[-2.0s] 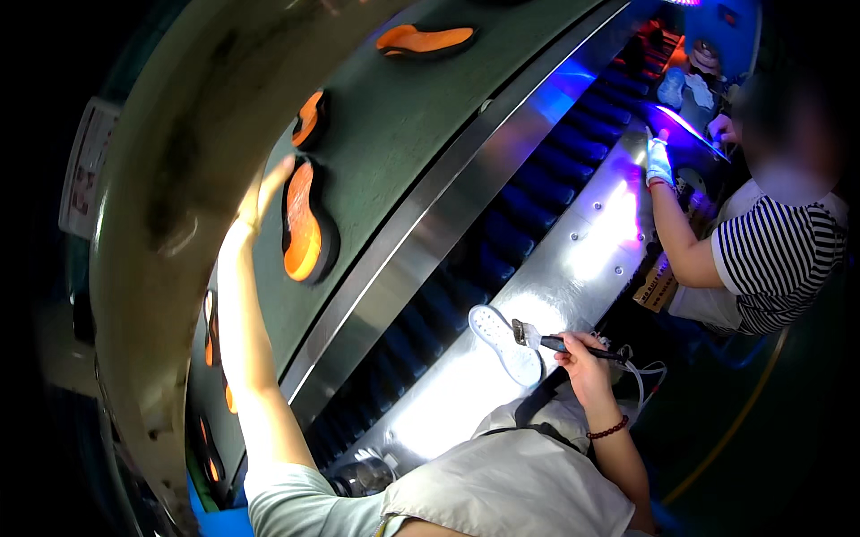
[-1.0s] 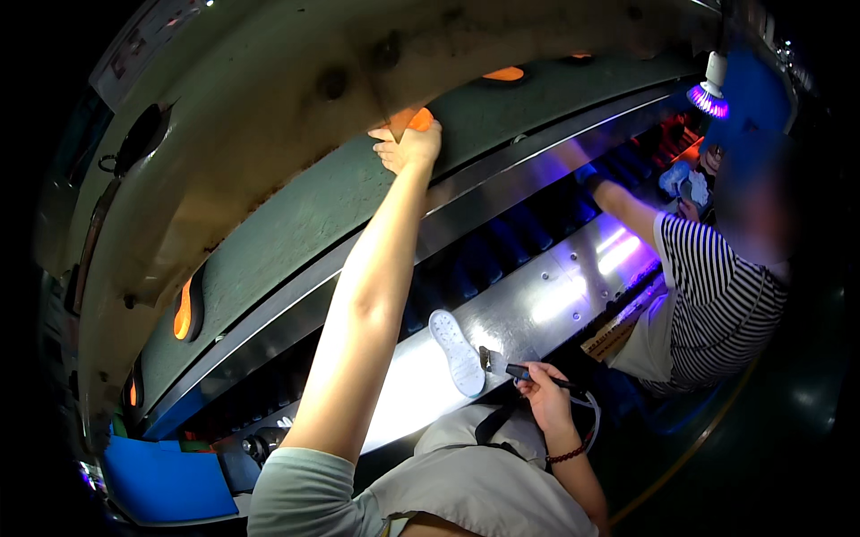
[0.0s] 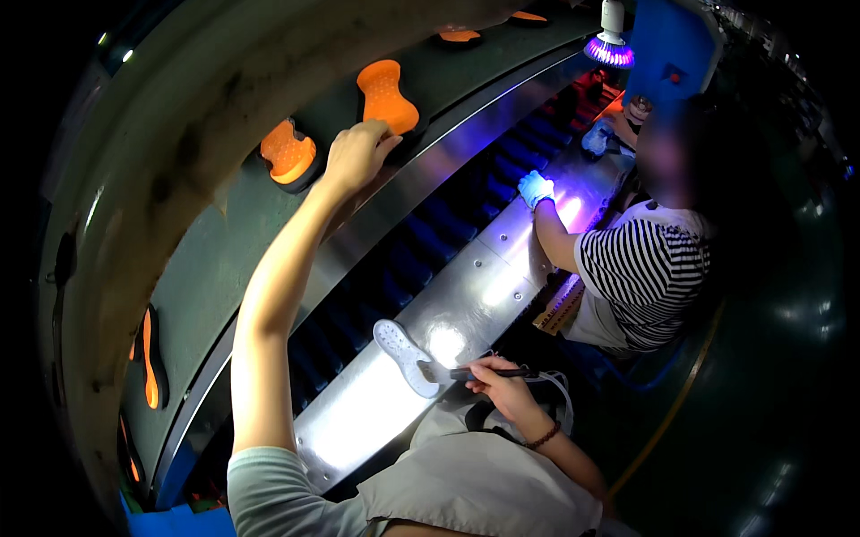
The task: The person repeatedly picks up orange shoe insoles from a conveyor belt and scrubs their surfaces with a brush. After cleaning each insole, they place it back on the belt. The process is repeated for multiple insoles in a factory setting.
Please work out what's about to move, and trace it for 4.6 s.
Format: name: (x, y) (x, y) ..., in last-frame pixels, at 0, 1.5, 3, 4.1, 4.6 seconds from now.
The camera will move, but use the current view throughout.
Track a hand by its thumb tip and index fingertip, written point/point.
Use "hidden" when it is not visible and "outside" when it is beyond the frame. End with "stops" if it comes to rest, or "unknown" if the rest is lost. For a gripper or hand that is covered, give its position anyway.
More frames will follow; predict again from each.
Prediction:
black-handled brush with tube: (470, 373) (403, 411) (346, 409) (397, 466) (423, 439)
orange insole with black rim: (387, 99) (297, 449) (340, 462) (275, 441) (281, 440)
left hand: (395, 137)/(383, 140) (275, 455)/(302, 424) (313, 431)/(351, 391) (251, 437)/(263, 389) (244, 434)/(254, 391)
right hand: (476, 369)/(468, 368) (410, 413)/(398, 401) (352, 415)/(341, 410) (403, 461)/(386, 457) (436, 442)/(415, 438)

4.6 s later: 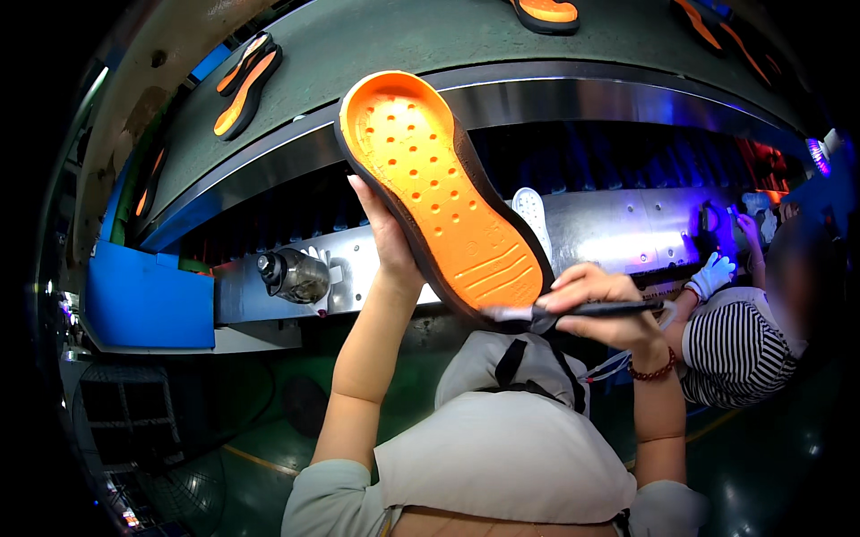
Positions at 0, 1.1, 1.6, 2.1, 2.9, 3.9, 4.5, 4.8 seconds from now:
black-handled brush with tube: (558, 313) (529, 317) (533, 299) (571, 312) (597, 306) (532, 322) (556, 242) (562, 259)
orange insole with black rim: (441, 204) (487, 146) (513, 145) (551, 247) (515, 272) (484, 248) (507, 256) (482, 227)
left hand: (349, 183)/(407, 144) (398, 212)/(452, 177) (414, 218)/(465, 194) (484, 225)/(517, 229) (433, 251)/(454, 245) (433, 220)/(494, 210) (435, 217)/(506, 202) (404, 213)/(473, 180)
right hand: (564, 324)/(554, 305) (537, 319)/(531, 303) (536, 319)/(528, 300) (575, 328)/(558, 316) (598, 320)/(586, 309) (524, 311)/(521, 304) (545, 262)/(537, 248) (559, 279)/(551, 261)

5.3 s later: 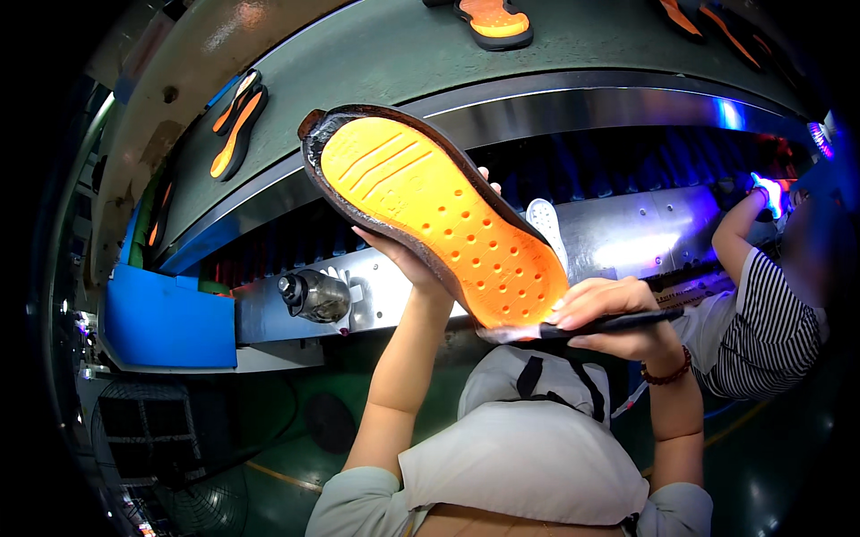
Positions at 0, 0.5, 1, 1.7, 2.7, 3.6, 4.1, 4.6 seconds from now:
black-handled brush with tube: (567, 328) (579, 296) (571, 298) (583, 329) (615, 318) (580, 297) (577, 294) (626, 253)
orange insole with black rim: (437, 222) (442, 217) (492, 182) (577, 258) (541, 294) (541, 273) (525, 268) (503, 266)
left hand: (355, 226)/(441, 157) (359, 224)/(437, 159) (407, 257)/(495, 211) (510, 262)/(536, 264) (467, 273)/(478, 279) (473, 272)/(503, 277) (474, 264)/(508, 267) (462, 264)/(503, 268)
right hand: (573, 337)/(566, 321) (577, 316)/(569, 296) (580, 316)/(574, 296) (591, 352)/(576, 341) (625, 330)/(612, 319) (589, 300)/(578, 285) (570, 283)/(568, 272) (622, 255)/(619, 245)

